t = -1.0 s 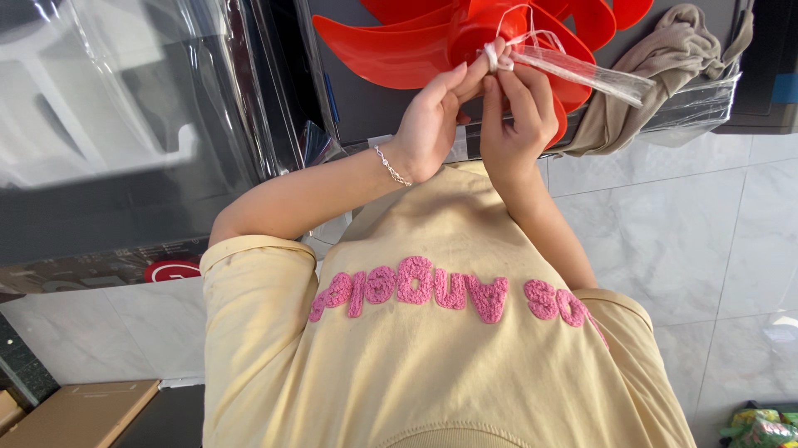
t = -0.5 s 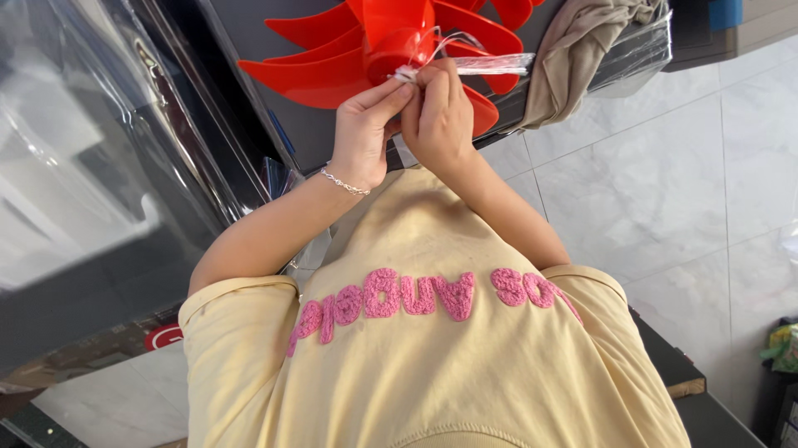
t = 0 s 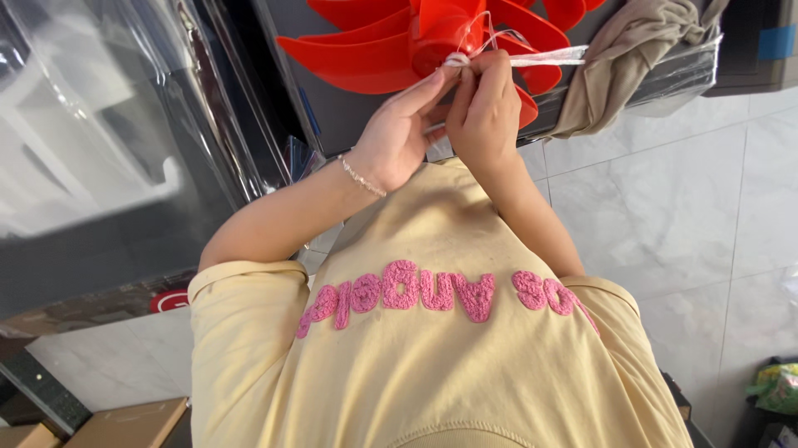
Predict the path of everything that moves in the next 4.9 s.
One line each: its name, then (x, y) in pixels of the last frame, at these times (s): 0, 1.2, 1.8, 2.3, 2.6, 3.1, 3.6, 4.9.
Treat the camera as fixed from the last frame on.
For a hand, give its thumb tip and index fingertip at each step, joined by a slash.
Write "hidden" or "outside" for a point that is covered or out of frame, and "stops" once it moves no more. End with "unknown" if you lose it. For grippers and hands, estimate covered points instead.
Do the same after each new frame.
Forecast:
bundle of red fan blades tied with white string: (446, 37) (464, 43) (473, 38) (459, 40) (473, 40) (462, 41) (443, 39) outside
left hand: (429, 83)/(455, 73) (472, 102)/(492, 66) (480, 106)/(491, 67) (493, 81)/(484, 68) (473, 62)/(465, 57) (457, 65)/(443, 62) (425, 70)/(417, 70) (421, 139)/(403, 97)
right hand: (467, 68)/(473, 70) (495, 65)/(505, 72) (506, 64)/(512, 67) (495, 67)/(505, 74) (493, 68)/(498, 42) (440, 61)/(442, 43) (430, 61)/(436, 51) (485, 80)/(512, 68)

